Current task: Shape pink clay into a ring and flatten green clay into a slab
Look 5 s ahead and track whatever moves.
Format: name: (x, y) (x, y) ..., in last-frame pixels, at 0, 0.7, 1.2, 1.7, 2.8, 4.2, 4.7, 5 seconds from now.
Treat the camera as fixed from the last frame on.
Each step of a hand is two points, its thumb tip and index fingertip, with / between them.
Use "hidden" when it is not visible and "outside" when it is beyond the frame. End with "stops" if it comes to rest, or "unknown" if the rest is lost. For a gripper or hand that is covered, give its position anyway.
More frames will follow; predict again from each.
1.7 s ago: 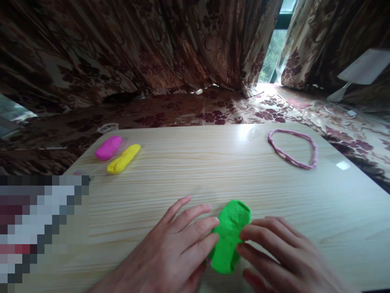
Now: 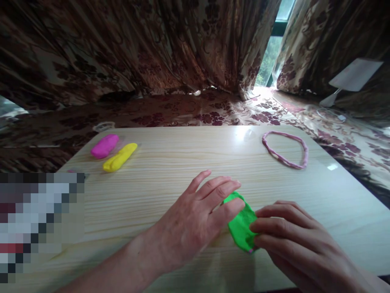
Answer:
green clay slab: (242, 221) (209, 228) (207, 227) (207, 227) (212, 226) (208, 221) stops
left hand: (227, 213)/(241, 207) (196, 240)/(204, 244) (198, 240)/(204, 239) (197, 244)/(204, 240) (207, 243)/(214, 232) (191, 245)/(201, 246) (193, 253)/(204, 247) (171, 228)/(193, 223)
right hand: (269, 248)/(256, 247) (227, 250)/(220, 248) (221, 241)/(214, 244) (220, 246)/(214, 236) (230, 243)/(221, 229) (208, 246)/(213, 246) (210, 254)/(209, 245) (231, 237)/(222, 236)

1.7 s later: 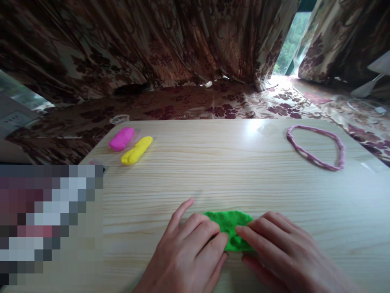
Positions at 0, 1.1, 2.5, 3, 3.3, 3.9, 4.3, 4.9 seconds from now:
green clay slab: (230, 230) (236, 230) (231, 224) (230, 225) (230, 227) (246, 240) (232, 241) (232, 236)
left hand: (222, 249)/(227, 245) (232, 249)/(239, 237) (215, 249)/(226, 252) (218, 260)/(230, 254) (193, 230)/(216, 225) (221, 266)/(245, 262) (213, 243)/(226, 242) (216, 245)/(231, 248)
right hand: (247, 254)/(239, 241) (259, 252)/(247, 235) (233, 252)/(237, 251) (235, 261)/(234, 251) (260, 245)/(249, 243) (265, 274)/(252, 272) (263, 277)/(247, 269) (245, 257)/(236, 261)

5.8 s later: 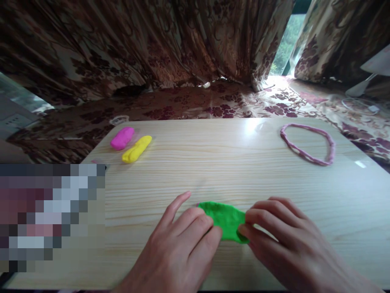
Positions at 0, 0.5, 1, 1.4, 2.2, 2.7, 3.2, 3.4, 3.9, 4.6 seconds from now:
green clay slab: (225, 221) (226, 224) (224, 221) (223, 224) (228, 227) (229, 243) outside outside hidden hidden
left hand: (212, 239)/(220, 238) (216, 237)/(218, 244) (218, 239)/(224, 235) (188, 239)/(202, 229) (215, 215)/(221, 213) (225, 232)/(234, 239) (234, 268)/(245, 279) outside unknown
right hand: (250, 242)/(240, 243) (247, 244)/(243, 254) (236, 239)/(234, 240) (259, 245)/(252, 238) (244, 223)/(238, 221) (247, 228)/(234, 230) (250, 271)/(229, 266) outside unknown

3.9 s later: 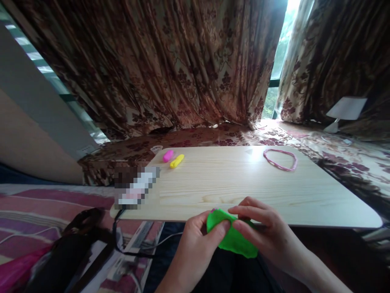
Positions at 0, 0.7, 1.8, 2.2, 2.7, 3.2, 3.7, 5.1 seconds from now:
green clay slab: (232, 234) (239, 228) (239, 225) (237, 228) (234, 221) (238, 237) (237, 236) (235, 225)
left hand: (231, 222)/(232, 225) (236, 218)/(239, 228) (237, 225)/(244, 223) (240, 222)/(245, 221) (234, 218)/(238, 213) (239, 226)/(245, 219) (241, 223)/(248, 221) (238, 214)/(241, 208)
right hand: (239, 224)/(229, 217) (245, 217)/(232, 207) (244, 214)/(235, 190) (245, 223)/(230, 209) (245, 220)/(236, 196) (244, 216)/(232, 209) (243, 214)/(232, 202) (244, 208)/(236, 189)

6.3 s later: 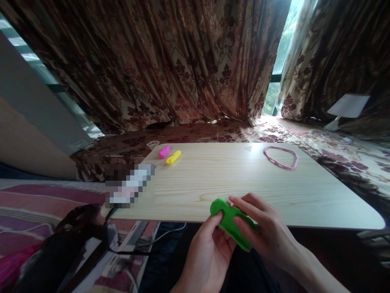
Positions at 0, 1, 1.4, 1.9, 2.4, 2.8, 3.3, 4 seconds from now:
green clay slab: (232, 224) (233, 222) (235, 209) (227, 183) (226, 185) (227, 186) (229, 186) (226, 185)
left hand: (223, 213)/(226, 204) (229, 217)/(230, 209) (226, 205)/(229, 197) (211, 179)/(213, 175) (225, 191)/(227, 185) (226, 189)/(227, 187) (225, 189)/(230, 188) (213, 185)/(220, 185)
right hand: (238, 221)/(227, 200) (244, 223)/(231, 209) (242, 203)/(234, 199) (244, 178)/(237, 167) (230, 192)/(228, 188) (230, 194)/(228, 188) (237, 193)/(235, 190) (237, 191)/(234, 190)

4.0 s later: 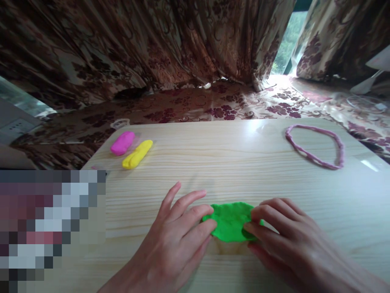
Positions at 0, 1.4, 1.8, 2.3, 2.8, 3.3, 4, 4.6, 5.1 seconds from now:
left hand: (207, 230)/(220, 230) (207, 235)/(218, 235) (208, 235)/(218, 235) (202, 232)/(217, 219) (201, 237)/(215, 225) (215, 238)/(218, 232) (216, 237)/(224, 233) (200, 253)/(195, 217) (226, 270)/(214, 227)
right hand: (256, 241)/(248, 236) (240, 260)/(229, 233) (247, 254)/(240, 234) (267, 235)/(259, 222) (261, 239)/(253, 220) (258, 244)/(246, 225) (258, 236)/(248, 231) (271, 252)/(271, 214) (260, 270)/(261, 235)

